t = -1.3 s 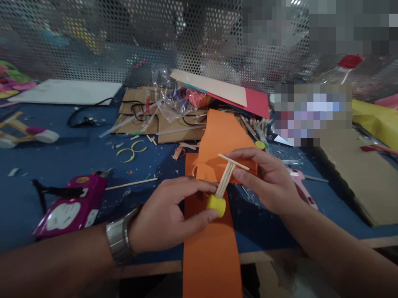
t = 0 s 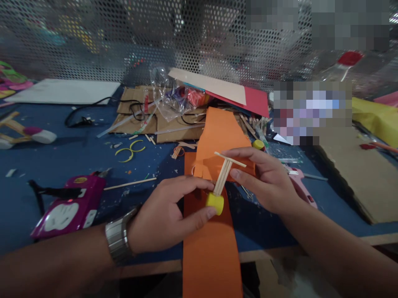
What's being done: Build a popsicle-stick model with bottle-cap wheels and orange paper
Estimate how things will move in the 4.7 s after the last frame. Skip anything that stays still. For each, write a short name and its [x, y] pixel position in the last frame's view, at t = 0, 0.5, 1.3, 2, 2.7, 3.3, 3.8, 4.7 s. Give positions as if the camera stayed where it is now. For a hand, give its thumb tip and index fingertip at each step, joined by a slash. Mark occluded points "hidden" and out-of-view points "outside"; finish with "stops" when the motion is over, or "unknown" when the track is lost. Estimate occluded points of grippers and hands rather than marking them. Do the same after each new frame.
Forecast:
popsicle-stick model with bottle-cap wheels: [218, 188] [219, 187] [221, 190] [218, 188] [218, 194] [220, 201] [254, 150] [249, 135]
orange paper sheet with trimmed edge: [221, 143] [220, 142] [214, 147] [220, 146] [220, 152] [215, 156] [200, 153] [219, 188]
left hand: [215, 208]/[216, 192] [215, 207]/[216, 191] [218, 212]/[217, 198] [212, 202]/[213, 184] [199, 184]/[195, 162] [195, 170]/[193, 164] [172, 156]/[171, 156] [209, 205]/[200, 221]
right hand: [229, 170]/[223, 156] [227, 170]/[223, 158] [218, 189]/[217, 183] [213, 194]/[217, 196] [227, 203]/[227, 204] [230, 207]/[231, 211] [255, 142]/[255, 140] [250, 130]/[249, 127]

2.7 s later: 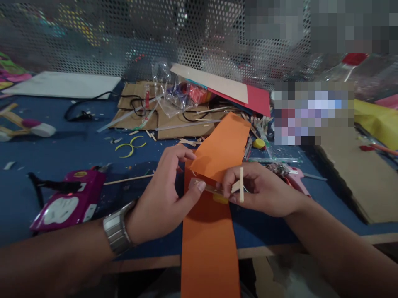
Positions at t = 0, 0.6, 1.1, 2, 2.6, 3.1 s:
popsicle-stick model with bottle-cap wheels: [219, 191] [221, 198] [256, 148] [250, 133] [249, 135] [260, 138]
orange paper sheet with trimmed edge: [221, 149] [216, 153] [201, 150] [219, 185] [219, 185] [211, 170]
left hand: [199, 180]/[196, 159] [196, 167]/[194, 161] [173, 152]/[172, 151] [210, 201]/[200, 217] [213, 211]/[193, 219] [201, 199]/[173, 207]
right hand: [227, 200]/[228, 201] [230, 204]/[232, 207] [257, 140]/[257, 138] [251, 129]/[251, 125] [250, 135]/[246, 129] [265, 129]/[265, 118]

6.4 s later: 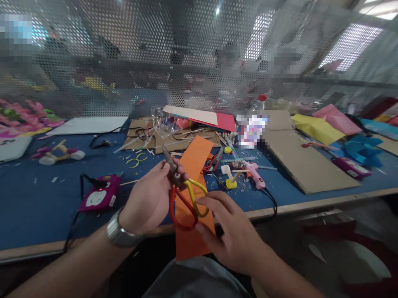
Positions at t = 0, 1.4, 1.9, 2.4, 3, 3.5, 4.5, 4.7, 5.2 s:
orange paper sheet with trimmed edge: [194, 160] [187, 177] [188, 174] [176, 100] [188, 161] [196, 168] [200, 172] stops
scissors with red and yellow handles: [178, 180] [206, 211] [210, 224] [214, 238] [203, 230] [203, 221] stops
left hand: [172, 164]/[177, 164] [183, 180]/[183, 168] [184, 173]/[182, 160] [173, 164]/[159, 137] [180, 175]/[179, 157] [185, 180]/[186, 163] [187, 181]/[189, 164] stops
right hand: [206, 223]/[198, 203] [225, 243]/[203, 213] unknown

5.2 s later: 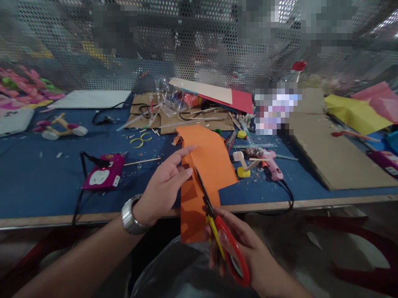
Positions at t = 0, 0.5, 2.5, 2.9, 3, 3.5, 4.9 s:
orange paper sheet with trimmed edge: [209, 157] [209, 157] [185, 148] [188, 146] [190, 146] [190, 146] [178, 78]
scissors with red and yellow handles: [210, 209] [210, 211] [215, 199] [215, 200] [216, 200] [215, 198] [208, 191]
left hand: [196, 166]/[197, 148] [195, 165]/[196, 146] [194, 178]/[185, 150] [194, 178]/[186, 147] [195, 179]/[188, 147] [193, 177]/[188, 147] [164, 91]/[167, 77]
right hand: [217, 236]/[205, 210] [215, 232]/[203, 210] [218, 218]/[210, 195] [221, 222]/[212, 195] [221, 220]/[213, 195] [219, 219]/[211, 195] [219, 208]/[209, 187]

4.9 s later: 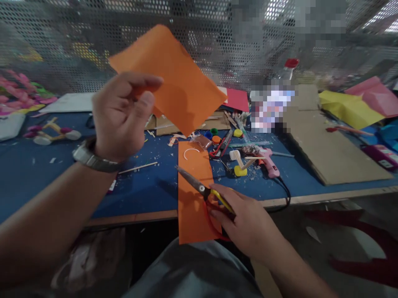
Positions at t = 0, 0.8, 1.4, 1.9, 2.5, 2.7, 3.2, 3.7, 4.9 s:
popsicle-stick model with bottle-cap wheels: [241, 164] [241, 164] [241, 164] [240, 150] [194, 150] [190, 151] [184, 150] stops
orange paper sheet with trimmed edge: [169, 79] [173, 123] stops
scissors with red and yellow handles: [205, 191] [174, 181] [182, 186] stops
narrow orange paper strip: hidden hidden [216, 194] [219, 196] [219, 194] [219, 193] [227, 142] [198, 158] [196, 159]
left hand: [154, 93]/[158, 79] [180, 141]/[176, 127] [246, 176]/[239, 157] [238, 159]/[234, 161] [193, 148]/[196, 150] [191, 151]/[195, 153] [188, 151]/[191, 151] [194, 160]/[194, 157] [192, 161]/[193, 159]
right hand: [216, 208]/[206, 187] [202, 187]/[193, 183] [231, 211]/[212, 203] [233, 206]/[223, 203] [223, 205]/[216, 190] [223, 202]/[213, 194] [235, 146]/[228, 145] [212, 157]/[204, 159] [208, 164]/[202, 158]

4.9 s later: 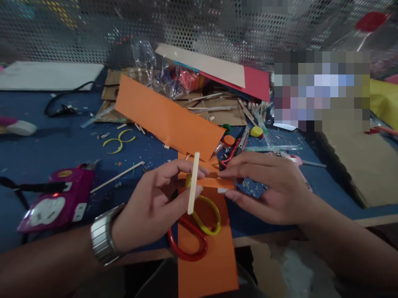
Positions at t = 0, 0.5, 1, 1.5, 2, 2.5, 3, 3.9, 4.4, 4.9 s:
popsicle-stick model with bottle-cap wheels: [199, 184] [199, 184] [201, 187] [201, 186] [200, 186] [202, 188] [203, 190] [202, 188] [197, 172] [195, 169]
narrow orange paper strip: [208, 182] [211, 182] [211, 184] [211, 184] [211, 183] [213, 184] [212, 186] [210, 184] [205, 173] [204, 169]
pink hot glue gun: [296, 164] [296, 164] [296, 164] [296, 164] [296, 164] [296, 164] [296, 164] [296, 164] [296, 164] [307, 165]
left hand: [203, 186]/[204, 180] [206, 187]/[206, 180] [205, 190]/[207, 180] [206, 190]/[205, 181] [208, 189]/[207, 180] [207, 189]/[209, 182] [205, 191]/[209, 183] [205, 188]/[204, 181] [203, 176]/[196, 172] [200, 172]/[195, 167]
right hand: [227, 191]/[218, 180] [228, 193]/[219, 181] [227, 191]/[222, 183] [226, 192]/[223, 184] [223, 196]/[223, 181] [223, 195]/[223, 183] [222, 191]/[221, 185] [222, 192]/[220, 185] [286, 151]/[292, 164] [295, 172]/[297, 170]

